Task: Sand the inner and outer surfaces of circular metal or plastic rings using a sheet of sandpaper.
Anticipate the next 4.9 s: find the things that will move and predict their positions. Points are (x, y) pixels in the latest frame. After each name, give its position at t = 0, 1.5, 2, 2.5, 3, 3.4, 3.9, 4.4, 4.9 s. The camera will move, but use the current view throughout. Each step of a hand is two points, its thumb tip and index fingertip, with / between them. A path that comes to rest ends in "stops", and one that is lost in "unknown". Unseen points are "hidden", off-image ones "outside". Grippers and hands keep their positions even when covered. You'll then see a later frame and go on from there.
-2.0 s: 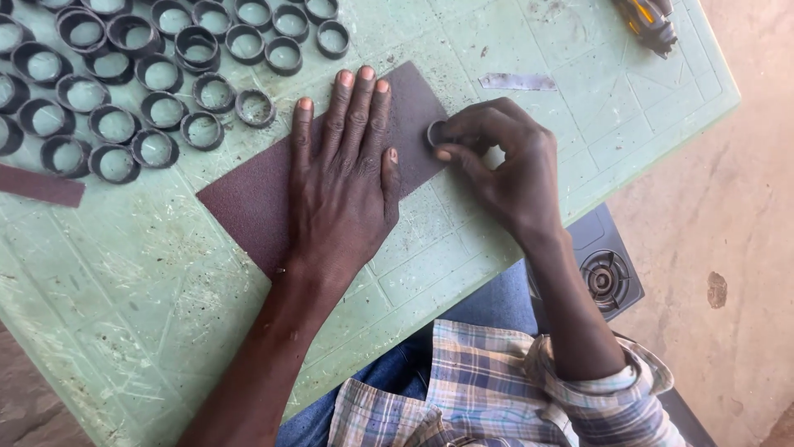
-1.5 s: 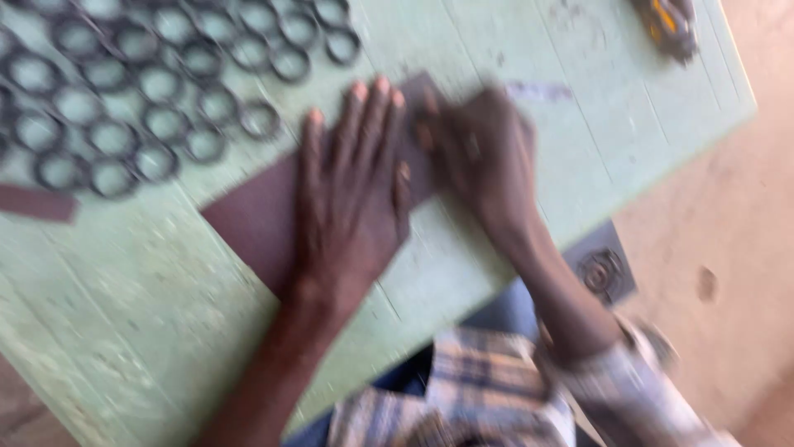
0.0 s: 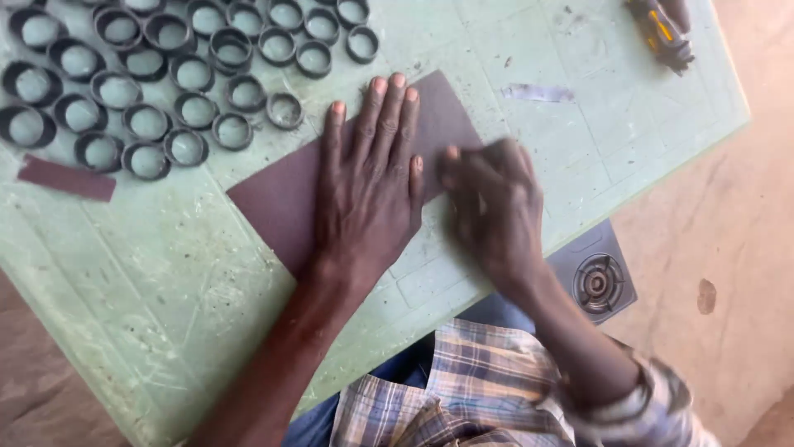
black plastic ring: hidden (485, 51) (440, 17) (440, 24) (439, 32) outside outside (513, 3) (501, 0)
left hand: (423, 158)/(408, 90) (467, 51)/(481, 0) (426, 23)/(427, 76) (442, 37)/outside (403, 40)/(406, 53) outside/(461, 22) (452, 31)/(451, 15) (519, 35)/(537, 18) (478, 23)/outside
right hand: (456, 149)/(453, 155) (533, 40)/(479, 77) (489, 10)/outside (481, 37)/(425, 48) (466, 56)/(445, 1) outside outside outside/(471, 40) (483, 62)/outside

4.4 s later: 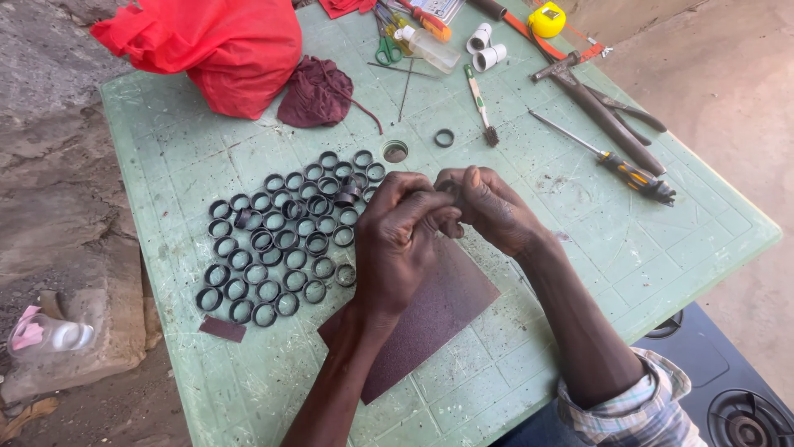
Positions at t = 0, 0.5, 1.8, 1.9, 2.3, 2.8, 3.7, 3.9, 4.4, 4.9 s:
black plastic ring: (448, 192) (438, 195) (424, 200) (428, 200) (428, 200) (419, 186) (489, 236) (490, 240) (476, 232) (483, 246)
flat metal blade: (561, 236) (561, 236) (561, 236) (561, 236) (561, 236) (553, 234) (528, 226) (514, 231) (535, 224) (519, 236)
left hand: (452, 208)/(458, 199) (429, 208)/(430, 196) (424, 196)/(412, 209) (430, 197)/(416, 209) (435, 206)/(415, 197) (415, 190)/(417, 161) (491, 269)/(495, 210) (499, 274)/(499, 212) (496, 261)/(483, 200) (501, 273)/(488, 216)
right hand: (478, 176)/(439, 209) (436, 225)/(435, 178) (447, 225)/(434, 189) (450, 220)/(441, 190) (472, 178)/(461, 184) (539, 251)/(536, 237) (547, 241)/(554, 223) (523, 246)/(544, 244) (541, 236)/(550, 228) (509, 259)/(514, 246)

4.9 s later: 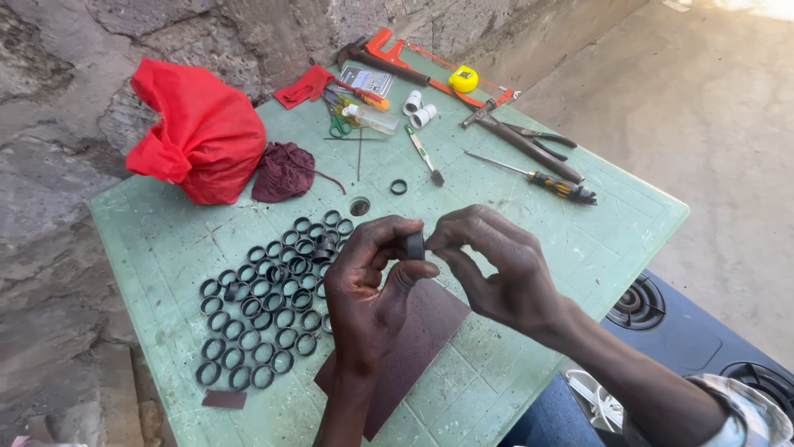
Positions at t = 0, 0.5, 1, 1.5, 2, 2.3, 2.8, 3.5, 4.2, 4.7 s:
black plastic ring: (414, 246) (409, 242) (412, 247) (398, 237) (415, 249) (414, 247) (409, 243) (405, 249) (405, 244) (402, 242)
flat metal blade: (437, 232) (431, 244) (425, 255) (435, 227) (425, 247) (432, 227) (426, 242) (421, 244) (417, 246) (424, 251)
left hand: (432, 263)/(414, 224) (430, 258)/(406, 223) (429, 257)/(414, 225) (403, 253)/(390, 220) (424, 263)/(411, 229) (423, 265)/(409, 226) (421, 261)/(414, 214) (418, 265)/(409, 225) (407, 258)/(399, 214) (411, 259)/(398, 225)
right hand: (438, 253)/(437, 241) (436, 251)/(432, 242) (442, 249)/(434, 239) (445, 244)/(442, 237) (434, 259)/(433, 249) (439, 236)/(437, 228) (451, 238)/(439, 230) (436, 250)/(422, 243) (448, 254)/(430, 242) (439, 268)/(429, 254)

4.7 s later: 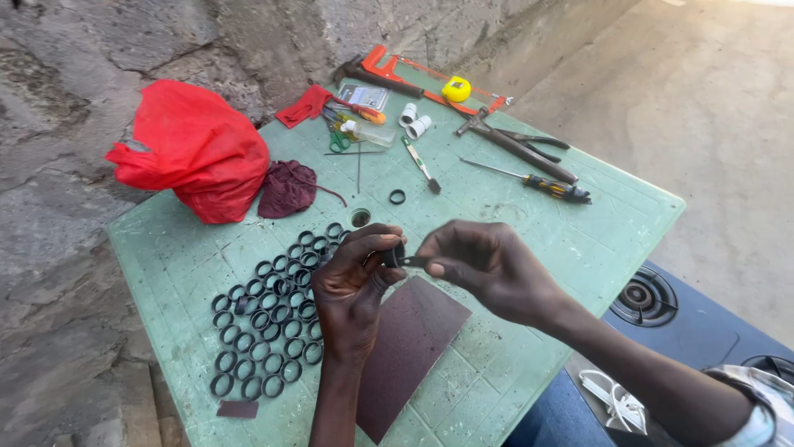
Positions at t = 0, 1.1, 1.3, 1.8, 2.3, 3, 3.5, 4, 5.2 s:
flat metal blade: (416, 262) (412, 230) (391, 270) (398, 265) (405, 259) (400, 260) (397, 290) hidden (420, 248)
left hand: (403, 270)/(388, 238) (396, 267)/(375, 241) (393, 263)/(369, 241) (390, 263)/(382, 233) (390, 270)/(370, 244) (399, 279)/(376, 259) (378, 262)/(365, 245) (385, 260)/(387, 233) (389, 253)/(399, 234)
right hand: (430, 277)/(420, 264) (418, 249)/(419, 240) (410, 273)/(411, 262) (417, 251)/(411, 239) (414, 271)/(406, 260) (414, 268)/(411, 250) (414, 294)/(401, 280) (404, 270)/(401, 256) (444, 254)/(440, 241)

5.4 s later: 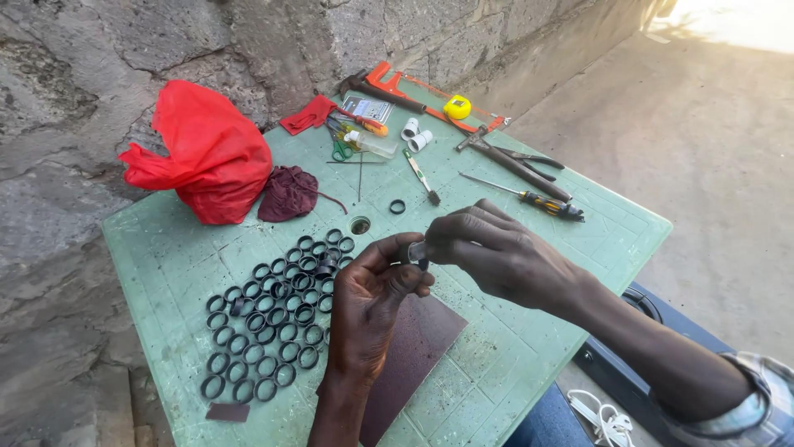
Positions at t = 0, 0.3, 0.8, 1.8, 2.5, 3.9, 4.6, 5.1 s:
black plastic ring: (416, 255) (412, 258) (409, 256) (407, 267) (390, 253) (409, 257) (412, 261) (415, 262)
flat metal blade: (419, 252) (437, 255) (458, 243) (423, 277) (407, 266) (412, 234) (422, 248) (429, 258)
left hand: (421, 269)/(419, 241) (422, 277)/(414, 243) (417, 276)/(407, 231) (410, 274)/(405, 250) (389, 265)/(386, 240) (402, 263)/(409, 239) (404, 267)/(416, 252) (425, 274)/(417, 243)
right hand: (446, 263)/(435, 254) (447, 267)/(450, 263) (470, 256)/(471, 250) (435, 287)/(433, 287) (427, 276)/(424, 277) (432, 250)/(431, 236) (446, 272)/(416, 258) (439, 273)/(438, 269)

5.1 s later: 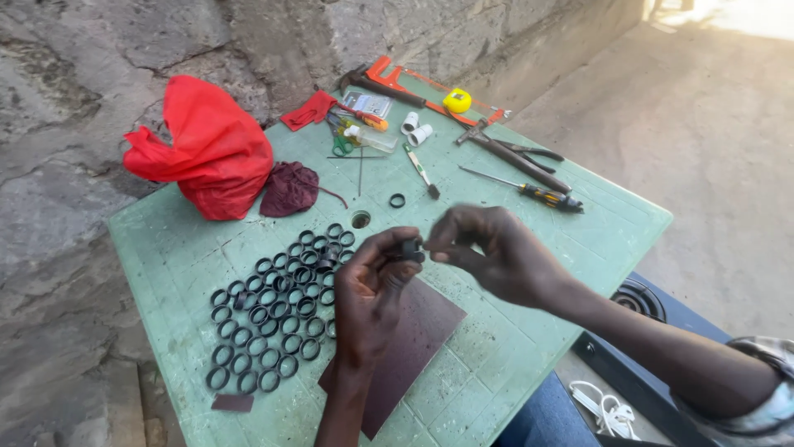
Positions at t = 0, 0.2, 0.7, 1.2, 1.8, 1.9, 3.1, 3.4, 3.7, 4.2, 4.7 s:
black plastic ring: (411, 251) (407, 253) (415, 259) (406, 250) (400, 253) (402, 251) (398, 246) (395, 254) (387, 258) (382, 279) (384, 289)
flat metal blade: (426, 247) (419, 256) (428, 258) (430, 244) (415, 262) (423, 254) (411, 231) (400, 274) (408, 266) (420, 253) (375, 300)
left hand: (420, 262)/(414, 233) (413, 263)/(409, 236) (422, 273)/(417, 242) (411, 266)/(400, 236) (406, 265)/(399, 236) (407, 263)/(398, 235) (397, 261)/(387, 228) (393, 268)/(387, 238) (384, 270)/(379, 242) (374, 288)/(371, 268) (381, 304)/(373, 276)
right hand: (436, 262)/(434, 258) (438, 268)/(426, 261) (449, 264)/(445, 256) (446, 254)/(455, 250) (433, 268)/(433, 267) (435, 263)/(438, 261) (422, 237)/(435, 241) (417, 234)/(434, 239) (417, 227)/(425, 231) (430, 260)/(436, 256) (394, 293)/(401, 288)

